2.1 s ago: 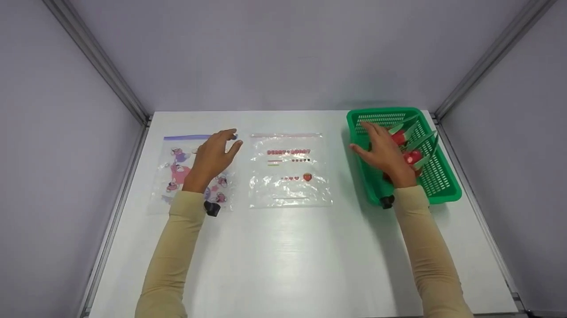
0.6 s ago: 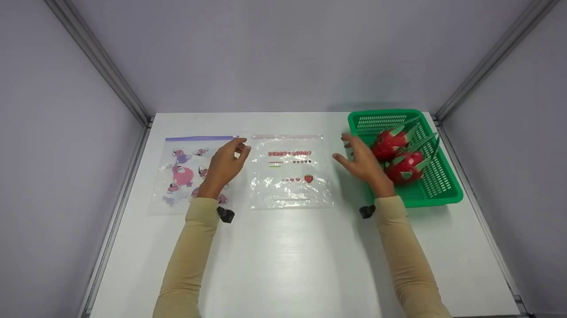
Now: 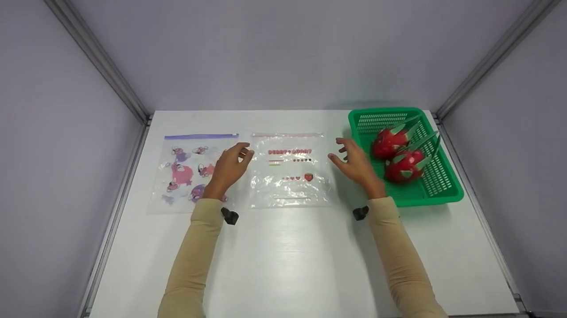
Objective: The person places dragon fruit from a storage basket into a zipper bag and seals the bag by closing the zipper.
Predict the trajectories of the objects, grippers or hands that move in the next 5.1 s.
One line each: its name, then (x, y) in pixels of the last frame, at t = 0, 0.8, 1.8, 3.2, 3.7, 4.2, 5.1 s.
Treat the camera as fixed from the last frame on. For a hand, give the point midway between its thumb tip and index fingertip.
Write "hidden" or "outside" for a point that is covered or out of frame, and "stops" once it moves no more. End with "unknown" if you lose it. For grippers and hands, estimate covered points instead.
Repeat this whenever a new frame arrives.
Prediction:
left hand: (254, 148) (256, 158) (254, 167) (256, 170) (257, 173) (256, 172) (253, 159)
right hand: (333, 148) (328, 155) (327, 167) (328, 168) (328, 169) (329, 168) (331, 160)

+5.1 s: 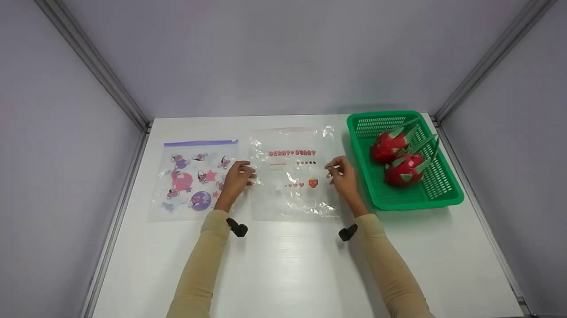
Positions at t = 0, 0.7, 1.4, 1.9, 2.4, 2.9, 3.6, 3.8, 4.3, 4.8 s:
left hand: (252, 165) (254, 153) (255, 148) (258, 147) (260, 143) (262, 139) (257, 134) (260, 134) (280, 136) (290, 138)
right hand: (330, 164) (330, 163) (333, 152) (336, 142) (336, 137) (328, 141) (325, 143) (323, 144) (321, 147) (316, 150)

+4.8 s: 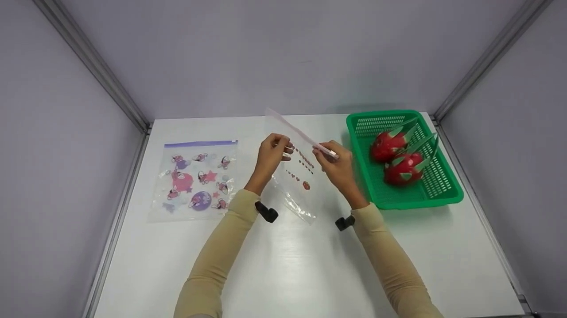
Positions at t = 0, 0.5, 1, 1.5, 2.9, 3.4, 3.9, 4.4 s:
left hand: (289, 138) (292, 136) (293, 138) (292, 140) (308, 148) (309, 143) (295, 146) (274, 143)
right hand: (316, 149) (310, 153) (307, 156) (304, 159) (311, 146) (310, 148) (312, 148) (320, 142)

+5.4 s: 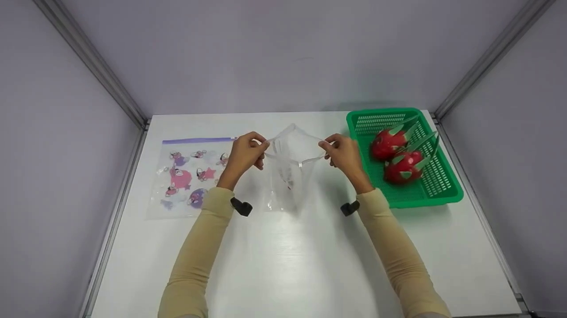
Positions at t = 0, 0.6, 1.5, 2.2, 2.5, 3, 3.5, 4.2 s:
right hand: (321, 143) (317, 145) (315, 143) (327, 138) (334, 137) (345, 134) (354, 134) (368, 132)

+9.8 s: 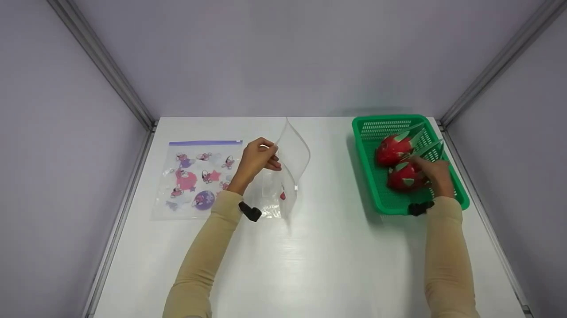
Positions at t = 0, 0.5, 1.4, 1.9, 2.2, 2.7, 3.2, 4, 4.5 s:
right hand: (421, 160) (429, 158) (416, 159) (414, 155) (413, 154) (416, 153) (415, 151) (415, 144) (417, 145)

